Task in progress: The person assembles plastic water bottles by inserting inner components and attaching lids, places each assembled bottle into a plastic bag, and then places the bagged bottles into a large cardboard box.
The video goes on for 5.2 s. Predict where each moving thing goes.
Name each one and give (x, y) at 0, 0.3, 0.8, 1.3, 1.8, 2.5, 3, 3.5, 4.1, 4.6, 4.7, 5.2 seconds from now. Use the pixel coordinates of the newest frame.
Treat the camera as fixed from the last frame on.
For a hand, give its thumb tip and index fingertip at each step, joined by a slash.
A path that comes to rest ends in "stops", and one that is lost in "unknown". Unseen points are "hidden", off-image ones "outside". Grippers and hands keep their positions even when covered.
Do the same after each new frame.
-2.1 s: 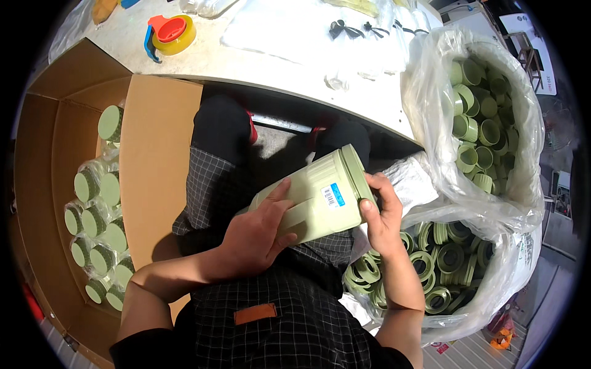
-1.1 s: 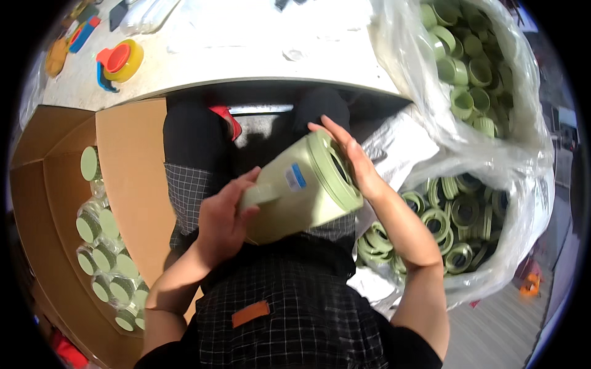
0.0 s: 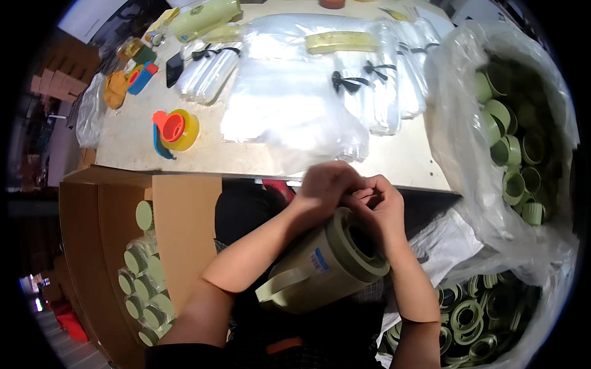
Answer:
light green plastic bottle with handle: (319, 266) (319, 266) (319, 266) (319, 266) (242, 235) (126, 221) stops
light green plastic bottle with handle: (205, 18) (205, 18) (205, 18) (205, 18) (205, 18) (205, 18) (205, 18) (195, 9) (312, 200) (312, 224) (300, 255) (228, 292)
clear plastic bag: (319, 143) (321, 151) (340, 172) (358, 184) (249, 198) (140, 223) hidden hidden hidden hidden hidden hidden
green plastic cup lid: hidden hidden hidden hidden hidden hidden hidden hidden (480, 125) (399, 220) (390, 259) (321, 299)
left hand: (343, 169)/(344, 177) (315, 148)/(306, 143) (348, 202)/(338, 192) (313, 198)/(314, 187) (232, 294)/(222, 281) (147, 244)/(135, 240) (192, 41)/(172, 48) (178, 22)/(173, 16) (216, 196)/(229, 185) (230, 202)/(245, 196) (233, 216)/(246, 217) (176, 254)/(175, 262)
right hand: (347, 196)/(356, 190) (347, 212)/(353, 208) (375, 202)/(381, 192) (411, 217)/(411, 211) (274, 316)/(270, 281) (274, 290)/(268, 274) (279, 241)/(280, 229) (311, 218)/(314, 201) (481, 137)/(495, 129) (440, 220)/(427, 186) (412, 275)/(416, 222) (370, 238)/(376, 208)

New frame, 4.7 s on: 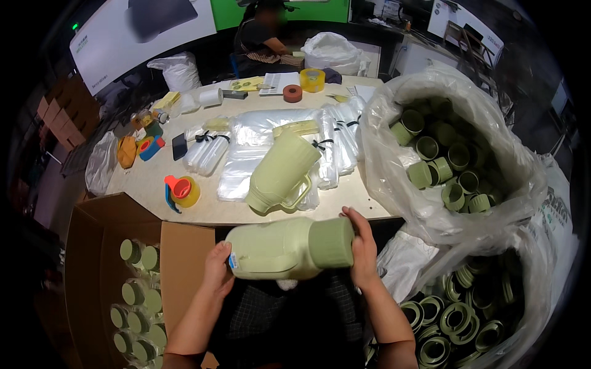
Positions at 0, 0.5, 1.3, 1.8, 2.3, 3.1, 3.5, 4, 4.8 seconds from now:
light green plastic bottle with handle: (274, 249) (233, 255) (296, 273) (295, 286) (310, 284) (312, 299) (293, 303) (297, 298) (289, 310)
green plastic cup lid: (331, 243) (302, 284) (278, 306) (262, 320) (261, 322) (260, 325) (258, 325) (256, 324) hidden
green plastic base ring: hidden hidden hidden hidden hidden (415, 271) (313, 287) (314, 275) (293, 290)
left hand: (230, 242)/(239, 243) (193, 249)/(190, 258) (276, 277)/(274, 255) (300, 273)/(299, 248) (288, 298)/(283, 268) (281, 302)/(288, 283) (273, 303)/(278, 285) (293, 321)/(291, 297) (266, 307)/(266, 287)
right hand: (348, 248)/(344, 218) (323, 244)/(325, 228) (366, 166)/(365, 167) (314, 277)/(317, 278) (364, 270)/(371, 261) (413, 281)/(419, 263) (325, 322)/(324, 288) (324, 286)/(330, 264) (311, 312)/(311, 283)

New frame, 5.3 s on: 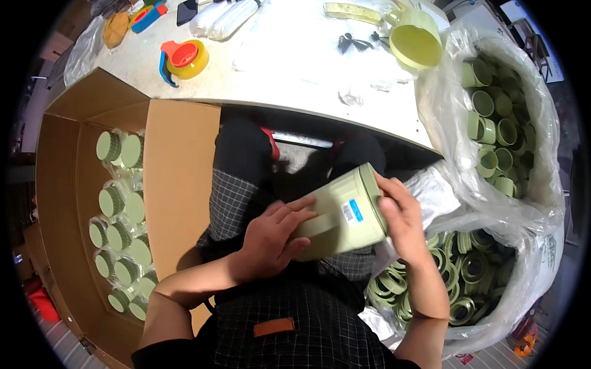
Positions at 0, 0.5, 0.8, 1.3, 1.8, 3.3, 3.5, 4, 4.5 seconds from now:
light green plastic bottle with handle: (331, 219) (329, 213) (328, 208) (328, 208) (328, 208) (113, 219) hidden hidden hidden
light green plastic bottle with handle: (414, 38) (414, 38) (414, 38) (414, 38) (414, 38) (423, 41) (364, 28) (308, 207) (334, 166)
green plastic base ring: (374, 198) (387, 188) (386, 185) (386, 185) (386, 185) hidden hidden hidden hidden
clear plastic bag: hidden (290, 58) (287, 58) (317, 99) (381, 140) (113, 219) hidden hidden hidden
green plastic cup lid: hidden hidden hidden hidden hidden (481, 108) (481, 108) (486, 129) (480, 177)
left hand: (313, 241)/(319, 218) (303, 73)/(300, 73) (304, 67)/(303, 71) (351, 114)/(354, 125) (349, 160)/(345, 128) (111, 204)/(99, 201) (166, 149)/(154, 128) (277, 178)/(278, 178) (267, 151)/(285, 148)
right hand: (381, 200)/(376, 181) (377, 194)/(371, 161) (371, 130)/(360, 128) (357, 133)/(357, 128) (392, 195)/(398, 183) (417, 33)/(414, 36) (395, 63)/(396, 62) (469, 122)/(484, 131) (445, 183)/(453, 147)

